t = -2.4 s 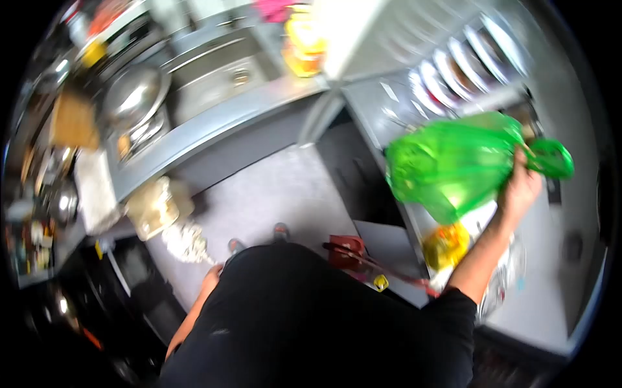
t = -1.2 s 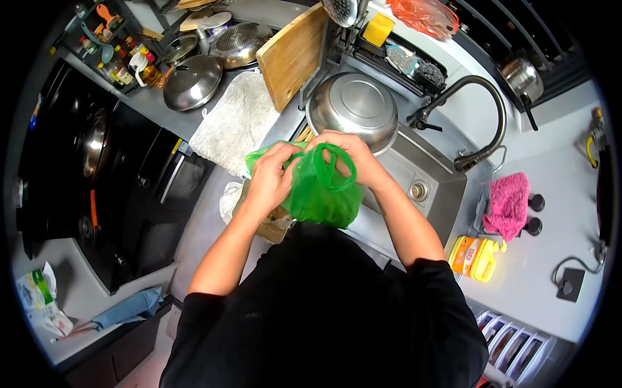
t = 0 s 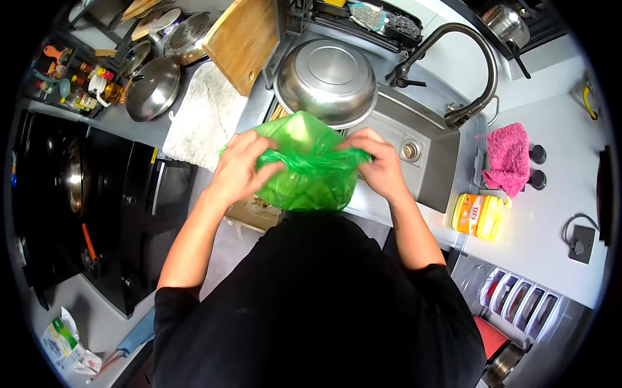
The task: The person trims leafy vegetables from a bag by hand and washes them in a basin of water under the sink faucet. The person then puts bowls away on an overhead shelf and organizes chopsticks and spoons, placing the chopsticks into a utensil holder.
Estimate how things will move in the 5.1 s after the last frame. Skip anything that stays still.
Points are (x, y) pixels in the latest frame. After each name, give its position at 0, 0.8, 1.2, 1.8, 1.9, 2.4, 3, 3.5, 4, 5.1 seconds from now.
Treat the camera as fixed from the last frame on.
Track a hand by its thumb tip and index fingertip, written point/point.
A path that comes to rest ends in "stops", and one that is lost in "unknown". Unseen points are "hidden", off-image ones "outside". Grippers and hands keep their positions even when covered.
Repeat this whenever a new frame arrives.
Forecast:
green plastic bag: (303, 163) (292, 165) (294, 165) (295, 164) (294, 162) (296, 152) (294, 166) (271, 165) (274, 166) (287, 172)
blue plastic basin: hidden hidden hidden hidden hidden hidden hidden (418, 160) (402, 150) (401, 152)
left hand: (273, 162)/(272, 148) (238, 178)/(244, 160) (253, 190)/(231, 201) (240, 226)/(246, 214) (245, 231)/(250, 218) (230, 232)/(236, 239) (183, 159)/(201, 167) (209, 109)/(225, 102) (213, 100)/(225, 88) (203, 165)/(211, 136)
right hand: (355, 162)/(341, 136) (379, 100)/(368, 98) (365, 101)/(360, 100) unknown

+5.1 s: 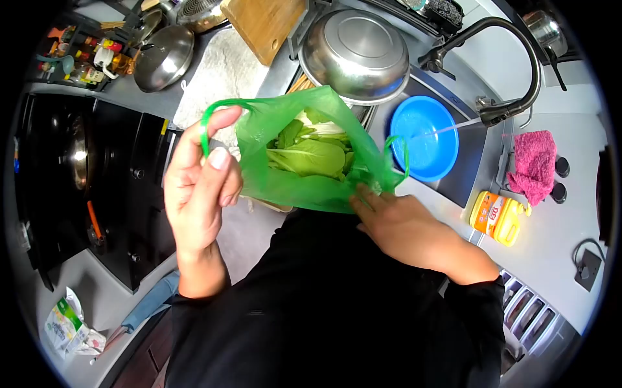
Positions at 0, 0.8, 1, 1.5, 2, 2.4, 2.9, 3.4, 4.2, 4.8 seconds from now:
bunch of leafy greens: (309, 155) (316, 149) (433, 144) (435, 156) (424, 161) (423, 153) (432, 155) (425, 147) (434, 139) (433, 147)
left hand: (221, 150)/(231, 111) (203, 138)/(196, 113) (325, 124)/(275, 60) (441, 142)/(437, 142) (426, 155)/(423, 154) (428, 142)/(427, 140) (441, 144)/(439, 141) (430, 144)/(428, 139) (442, 130)/(439, 129) (431, 141)/(428, 136)
right hand: (369, 222)/(360, 204) (323, 160)/(321, 148) (428, 128)/(428, 111) (433, 149)/(430, 143) (431, 154)/(427, 152) (442, 141)/(442, 141) (436, 142)/(433, 138) (440, 139)/(439, 135) (447, 145)/(447, 143) (441, 144)/(440, 142)

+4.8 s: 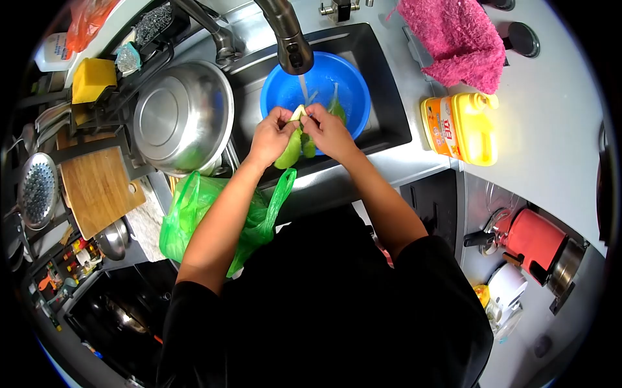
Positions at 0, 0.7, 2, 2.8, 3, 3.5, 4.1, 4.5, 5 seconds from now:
bunch of leafy greens: (294, 139) (294, 141) (306, 140) (305, 132) (298, 142) (305, 133) (313, 141) (296, 125) (298, 124)
left hand: (296, 124)/(292, 120) (302, 123)/(300, 122) (300, 119)/(297, 118) (300, 120)/(299, 124) (303, 129)/(298, 130) (298, 115)/(297, 121) (303, 125)/(302, 132) (295, 118)/(297, 123) (292, 116)/(294, 122)
right hand: (304, 120)/(306, 116) (301, 119)/(300, 113) (303, 126)/(303, 122) (304, 119)/(310, 120) (308, 129)/(313, 129) (301, 120)/(298, 113) (305, 127)/(306, 128) (299, 125)/(298, 119) (303, 122)/(300, 115)

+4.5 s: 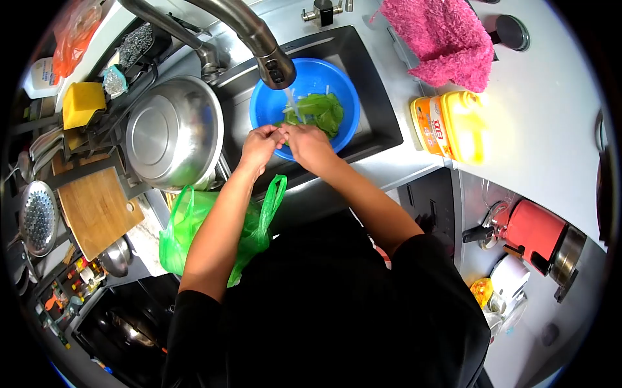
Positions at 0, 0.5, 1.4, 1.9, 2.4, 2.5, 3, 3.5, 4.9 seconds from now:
green plastic bag: (214, 231) (214, 231) (211, 242) (179, 290) (165, 323) (166, 316) (178, 296) (185, 294) (228, 227)
bunch of leafy greens: hidden hidden hidden hidden hidden hidden (161, 339) (199, 276) (266, 177)
left hand: (284, 129)/(287, 134) (281, 127)/(283, 133) (169, 250)/(153, 239) (108, 266)/(118, 268) (113, 325)/(117, 316) (122, 341)/(120, 322) (141, 351)/(129, 324) (146, 353)/(136, 328) (290, 140)/(288, 139)
right hand: (288, 136)/(286, 130) (292, 132)/(288, 125) (262, 151)/(261, 148) (204, 311)/(198, 317) (205, 301)/(194, 301) (206, 269)/(192, 265) (218, 315)/(216, 312) (211, 278)/(195, 268) (318, 114)/(321, 104)

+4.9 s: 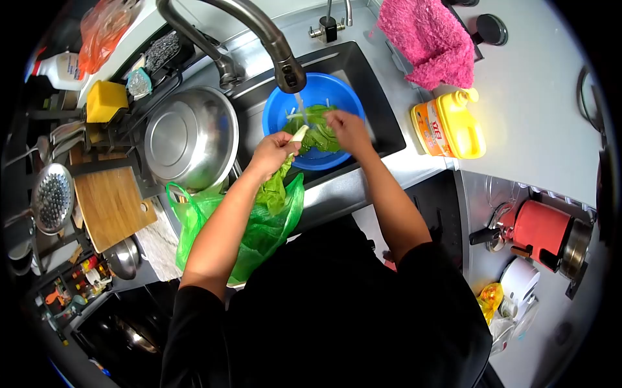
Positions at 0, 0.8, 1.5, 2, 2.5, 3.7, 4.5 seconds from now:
bunch of leafy greens: (279, 175) (304, 162) (292, 154) (285, 153) (306, 145) (318, 154) (316, 139)
left hand: (301, 144)/(299, 144) (314, 145)/(314, 150) (298, 143)/(296, 144) (292, 139)/(297, 144) (307, 136)/(303, 129) (296, 132)/(298, 136) (299, 136)/(297, 137)
right hand: (326, 121)/(328, 113) (312, 139)/(312, 133) (301, 135)/(303, 128) (322, 117)/(323, 110) (303, 129)/(302, 128) stops

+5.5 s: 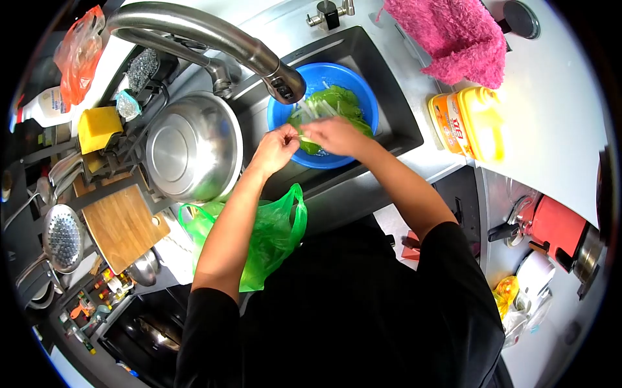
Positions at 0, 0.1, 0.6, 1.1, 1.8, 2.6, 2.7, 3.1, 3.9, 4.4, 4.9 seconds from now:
green plastic bag: (249, 236) (249, 236) (249, 236) (249, 236) (249, 236) (249, 236) (249, 236) (251, 232) (223, 282) (221, 278) (223, 276)
bunch of leafy greens: (303, 139) (302, 144) (327, 156) (304, 138) hidden hidden hidden hidden hidden hidden hidden
bunch of leafy greens: hidden hidden hidden hidden hidden hidden hidden hidden (237, 279) (224, 278) (215, 279)
left hand: (298, 141)/(296, 140) (298, 145)/(296, 145) (305, 144)/(304, 141) (298, 135)/(296, 132) (215, 208)/(222, 204) (255, 275)/(255, 270) (255, 268)/(255, 264) (199, 284)/(187, 281) (198, 372)/(193, 368) (173, 357)/(170, 353) (161, 327)/(156, 318)
right hand: (308, 132)/(309, 128) (306, 145)/(309, 143) (311, 140)/(308, 142) (307, 133)/(306, 134) (322, 115)/(320, 98) (221, 227)/(207, 222) (206, 235)/(190, 234) (231, 248)/(222, 246) (237, 279)/(236, 276) (231, 275)/(218, 268) (226, 288)/(216, 276)

